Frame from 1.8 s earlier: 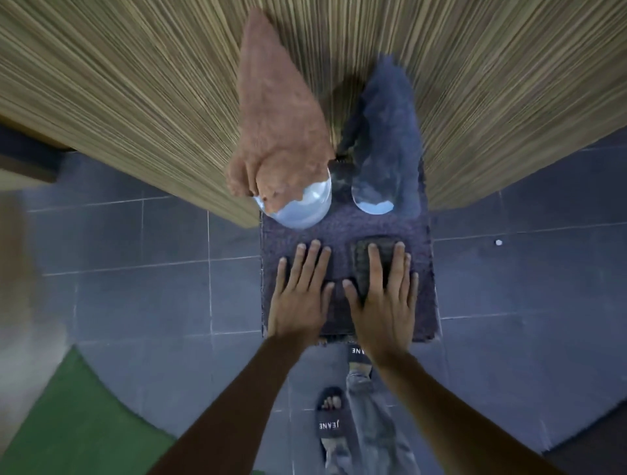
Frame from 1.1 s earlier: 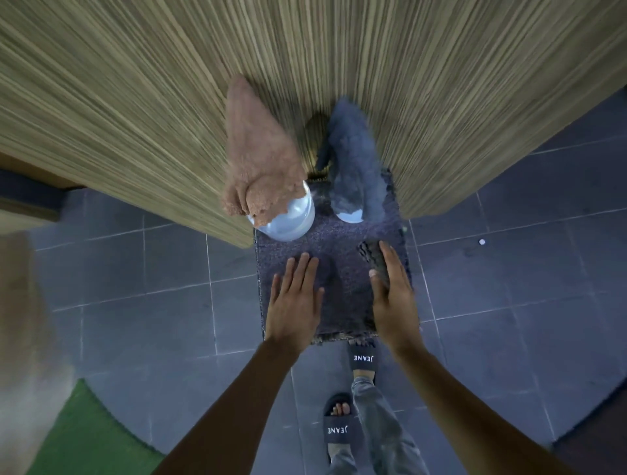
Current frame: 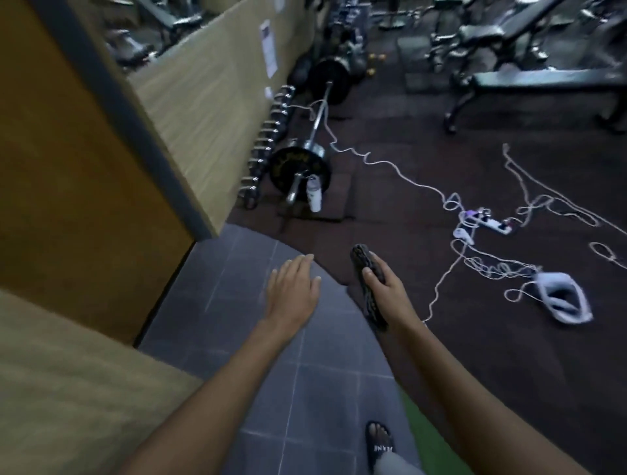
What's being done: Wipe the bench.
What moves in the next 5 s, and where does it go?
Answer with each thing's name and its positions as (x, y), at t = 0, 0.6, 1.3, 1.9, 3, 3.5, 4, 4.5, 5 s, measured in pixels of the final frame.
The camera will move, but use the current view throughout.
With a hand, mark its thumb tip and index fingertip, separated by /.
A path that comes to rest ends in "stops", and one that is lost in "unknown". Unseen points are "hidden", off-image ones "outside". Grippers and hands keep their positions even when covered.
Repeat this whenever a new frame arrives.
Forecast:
dark grey ribbed rag: (369, 286) (462, 158) (496, 78) (514, 31) (557, 6) (532, 49) (514, 81) (511, 73) (502, 73)
left hand: (316, 275)/(309, 251) (417, 147)/(417, 134) (465, 73)/(466, 68) (489, 30)/(490, 27) (538, 7)/(535, 6) (514, 52)/(510, 52) (499, 80)/(494, 78) stops
right hand: (362, 266)/(365, 250) (460, 148)/(465, 141) (496, 71)/(501, 70) (515, 26)/(519, 25) (557, 2)/(557, 4) (530, 48)/(530, 49) (515, 86)/(510, 79) (507, 76)/(505, 74) (499, 74)/(497, 72)

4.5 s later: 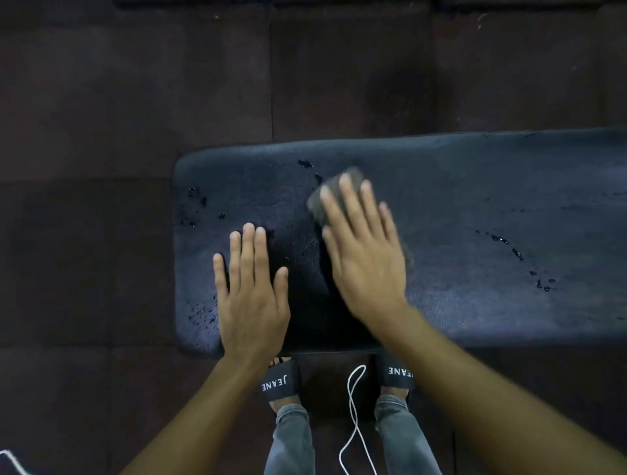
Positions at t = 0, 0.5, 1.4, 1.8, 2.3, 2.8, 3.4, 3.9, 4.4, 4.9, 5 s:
dark grey ribbed rag: (355, 220) (314, 198) (300, 213) (283, 180) (273, 219) (250, 301) (286, 301) (355, 261) (396, 193) (538, 272) (508, 277)
left hand: (278, 268)/(255, 234) (276, 268)/(254, 233) (310, 206)/(279, 173) (299, 154)/(265, 126) (298, 199)/(276, 162) (279, 291)/(251, 258) (314, 289)/(278, 258) (279, 255)/(256, 225) (357, 240)/(331, 205) (420, 224)/(391, 188) (422, 223)/(392, 187)
right hand: (334, 229)/(335, 191) (297, 202)/(291, 164) (371, 206)/(377, 172) (369, 207)/(377, 169) (368, 205)/(380, 168) (370, 209)/(381, 170) (373, 209)/(377, 171) (355, 252)/(347, 220) (374, 190)/(372, 153) (512, 276)/(523, 237) (474, 279)/(482, 240)

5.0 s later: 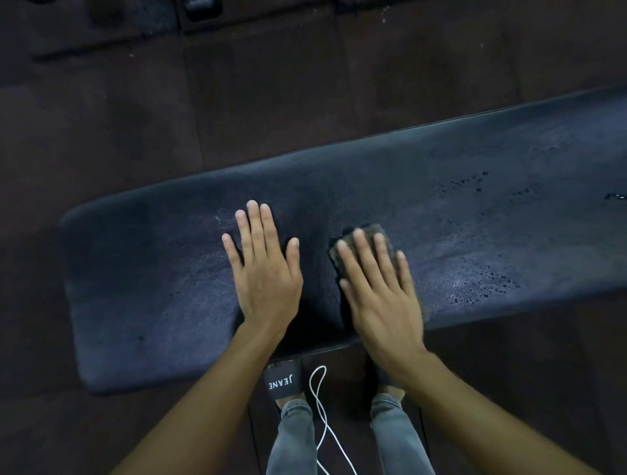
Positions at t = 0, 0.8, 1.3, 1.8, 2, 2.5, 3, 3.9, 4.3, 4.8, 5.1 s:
dark grey ribbed rag: (374, 276) (399, 175) (553, 212) (572, 196) (519, 261) (610, 126) (578, 216) outside outside outside outside
left hand: (290, 239)/(258, 210) (304, 233)/(268, 205) (412, 208)/(377, 176) (411, 210)/(378, 176) (412, 208)/(378, 175) (475, 209)/(444, 176) (510, 205)/(487, 172) (556, 190)/(518, 162) outside/(623, 125) outside/(625, 126) outside/(617, 128)
right hand: (346, 282)/(347, 245) (376, 177)/(374, 141) (532, 208)/(548, 171) (552, 186)/(570, 153) (491, 252)/(512, 218) (590, 124)/(594, 90) (558, 221)/(552, 185) outside outside outside outside

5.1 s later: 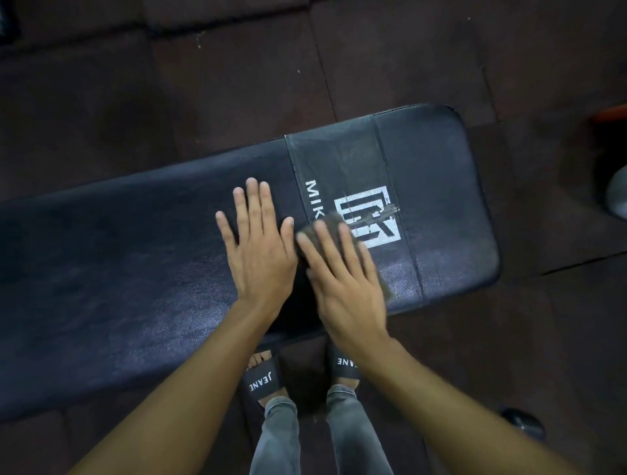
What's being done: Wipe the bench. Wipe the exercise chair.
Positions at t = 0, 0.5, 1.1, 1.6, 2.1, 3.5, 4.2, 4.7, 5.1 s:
dark grey ribbed rag: (341, 262) (359, 257) (332, 216) (322, 217) hidden hidden hidden hidden hidden
left hand: (283, 219)/(256, 187) (247, 232)/(227, 199) (247, 233)/(228, 200) (230, 227)/(206, 191) unknown
right hand: (313, 270)/(308, 235) (336, 263)/(343, 225) (313, 228)/(313, 192) (317, 201)/(312, 167) unknown

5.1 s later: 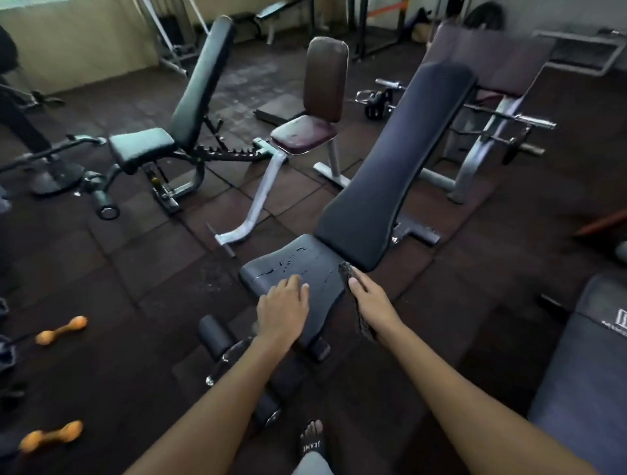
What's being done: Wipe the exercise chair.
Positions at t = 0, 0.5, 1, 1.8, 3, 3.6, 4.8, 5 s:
dark grey ribbed rag: (358, 300) (343, 245) (334, 272) (327, 255) (299, 247) (306, 264) (300, 281) (298, 298)
left hand: (304, 283)/(299, 282) (306, 251)/(299, 248) (300, 279)/(287, 275) (300, 279)/(287, 274) (291, 288)/(275, 287) (287, 290)/(275, 286) (304, 269)/(288, 268) (298, 286)/(281, 286)
right hand: (349, 276)/(349, 265) (340, 239)/(337, 235) (331, 279)/(322, 271) (324, 260)/(317, 250) (290, 250)/(286, 242) (301, 267)/(294, 258) (315, 260)/(311, 256) (310, 266)/(306, 258)

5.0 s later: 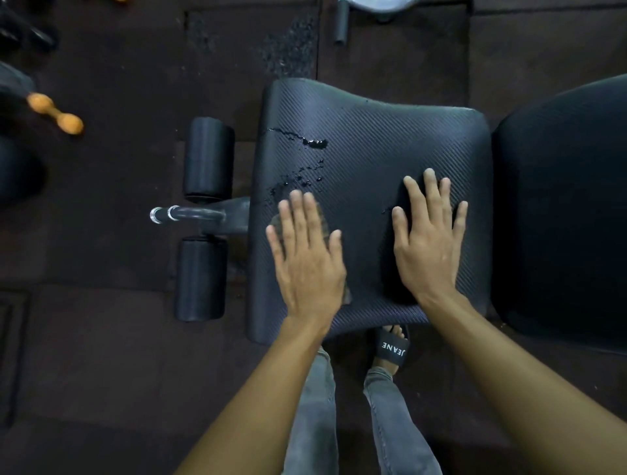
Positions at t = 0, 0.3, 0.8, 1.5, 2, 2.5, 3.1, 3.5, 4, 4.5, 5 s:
dark grey ribbed rag: (308, 255) (287, 285) (334, 150) (315, 132) (272, 209) (282, 132) (321, 271) (366, 154) (342, 209) (345, 202) (331, 179)
left hand: (332, 231)/(300, 199) (300, 263)/(259, 243) (362, 128)/(355, 88) (339, 105)/(325, 69) (282, 189)/(247, 163) (289, 116)/(266, 87) (356, 274)/(331, 238) (384, 157)/(379, 118) (307, 200)/(292, 170) (288, 215)/(268, 186) (231, 213)/(212, 181)
right hand: (400, 209)/(413, 179) (401, 209)/(416, 179) (405, 201)/(417, 176) (398, 147)/(413, 116) (398, 147)/(413, 115) (398, 146)/(413, 114) (409, 138)/(413, 115) (471, 140)/(457, 127) (362, 184)/(362, 162) (328, 205)/(343, 170) (311, 145)/(319, 112)

